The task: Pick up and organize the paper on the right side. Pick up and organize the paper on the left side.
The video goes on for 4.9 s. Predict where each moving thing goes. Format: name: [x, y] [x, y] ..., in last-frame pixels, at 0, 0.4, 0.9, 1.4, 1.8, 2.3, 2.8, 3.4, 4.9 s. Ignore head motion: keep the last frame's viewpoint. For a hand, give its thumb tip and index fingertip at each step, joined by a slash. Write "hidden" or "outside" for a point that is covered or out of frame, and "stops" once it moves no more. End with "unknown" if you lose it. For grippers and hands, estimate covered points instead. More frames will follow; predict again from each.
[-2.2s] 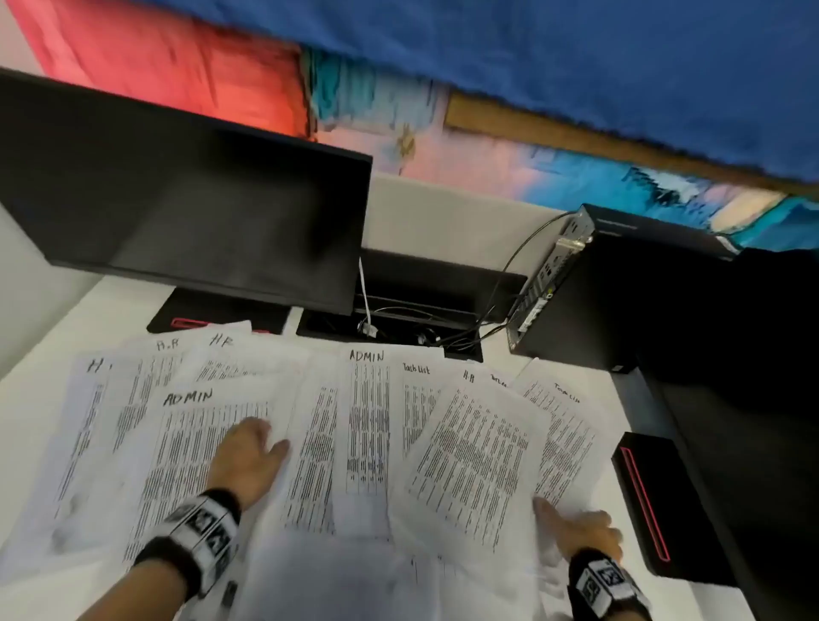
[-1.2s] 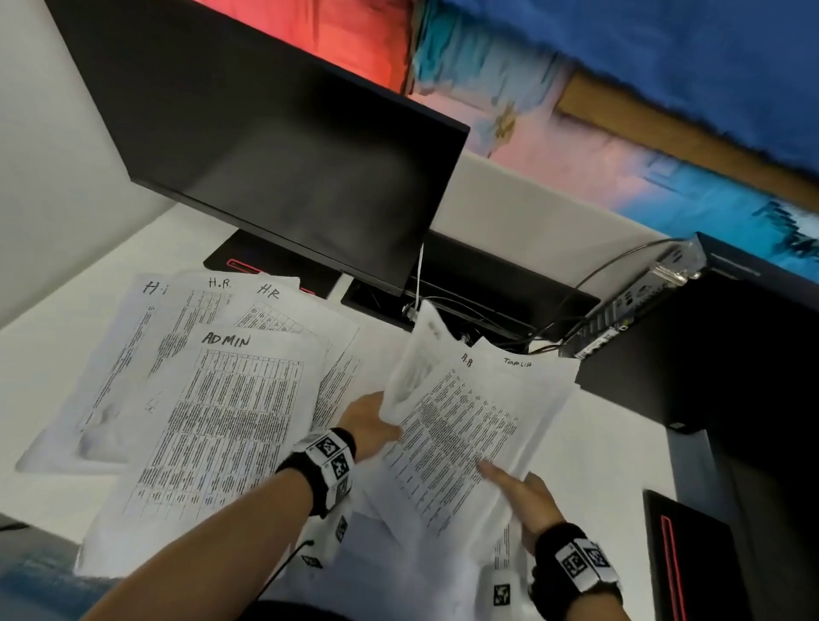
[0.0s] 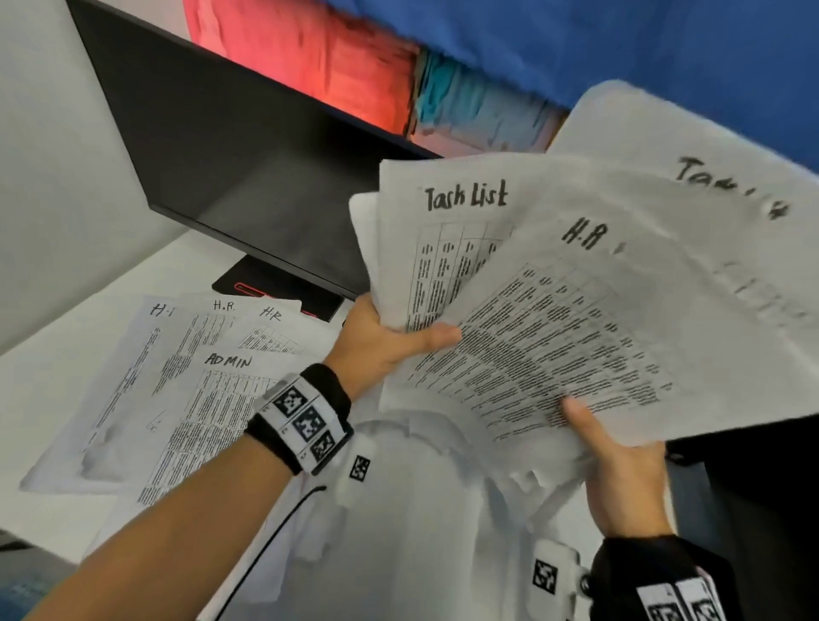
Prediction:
stack of printed papers with HR top sheet: [557, 327] [465, 368] [466, 316] [475, 365] [451, 397] [439, 387] [444, 358] [314, 447] [285, 320]
pile of printed papers with ADMIN top sheet: [186, 403] [186, 403] [186, 403] [186, 403] [186, 403] [186, 403] [186, 403] [132, 399] hidden
left hand: [450, 339]/[445, 297] [433, 343]/[412, 308] [409, 277]/[406, 254] [387, 344]/[383, 317] [391, 366]/[379, 348] [392, 360]/[387, 347] [337, 332]/[307, 308] [170, 369]/[102, 368] [215, 269]/[195, 222]
right hand: [572, 410]/[593, 372] [509, 400]/[525, 372] [520, 419]/[541, 408] [558, 415]/[569, 398] [532, 435]/[585, 397] [493, 404]/[522, 350] [512, 393]/[512, 386] [329, 458]/[369, 452] [293, 360]/[322, 331]

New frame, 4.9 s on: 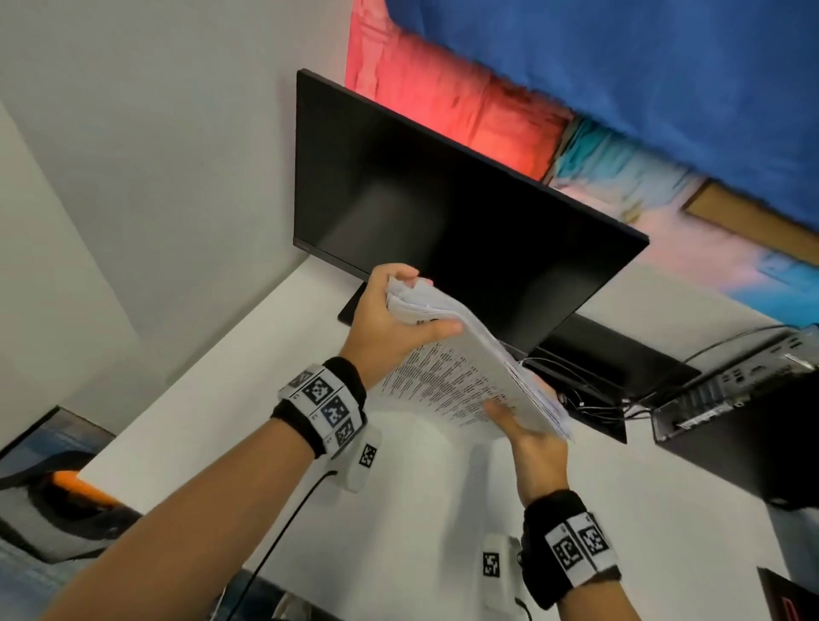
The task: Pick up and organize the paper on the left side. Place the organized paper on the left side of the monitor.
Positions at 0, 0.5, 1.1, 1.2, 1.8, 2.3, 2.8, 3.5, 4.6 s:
stack of printed papers with HR top sheet: [463, 365] [475, 338] [481, 338] [462, 364] [459, 372] [463, 364] [466, 355] [463, 345] [449, 320]
left hand: [452, 328]/[422, 282] [415, 279]/[416, 272] [406, 310]/[392, 289] [408, 322]/[393, 307] [407, 307]/[387, 301] [404, 345]/[388, 317] [401, 284]/[393, 297] [423, 308]/[399, 285] [430, 241]/[416, 252]
right hand: [488, 406]/[507, 379] [531, 405]/[525, 400] [533, 394]/[565, 372] [517, 411]/[545, 388] [540, 414]/[562, 380] [523, 406]/[536, 389] [536, 378]/[563, 360] [521, 374]/[563, 344] [492, 327]/[488, 315]

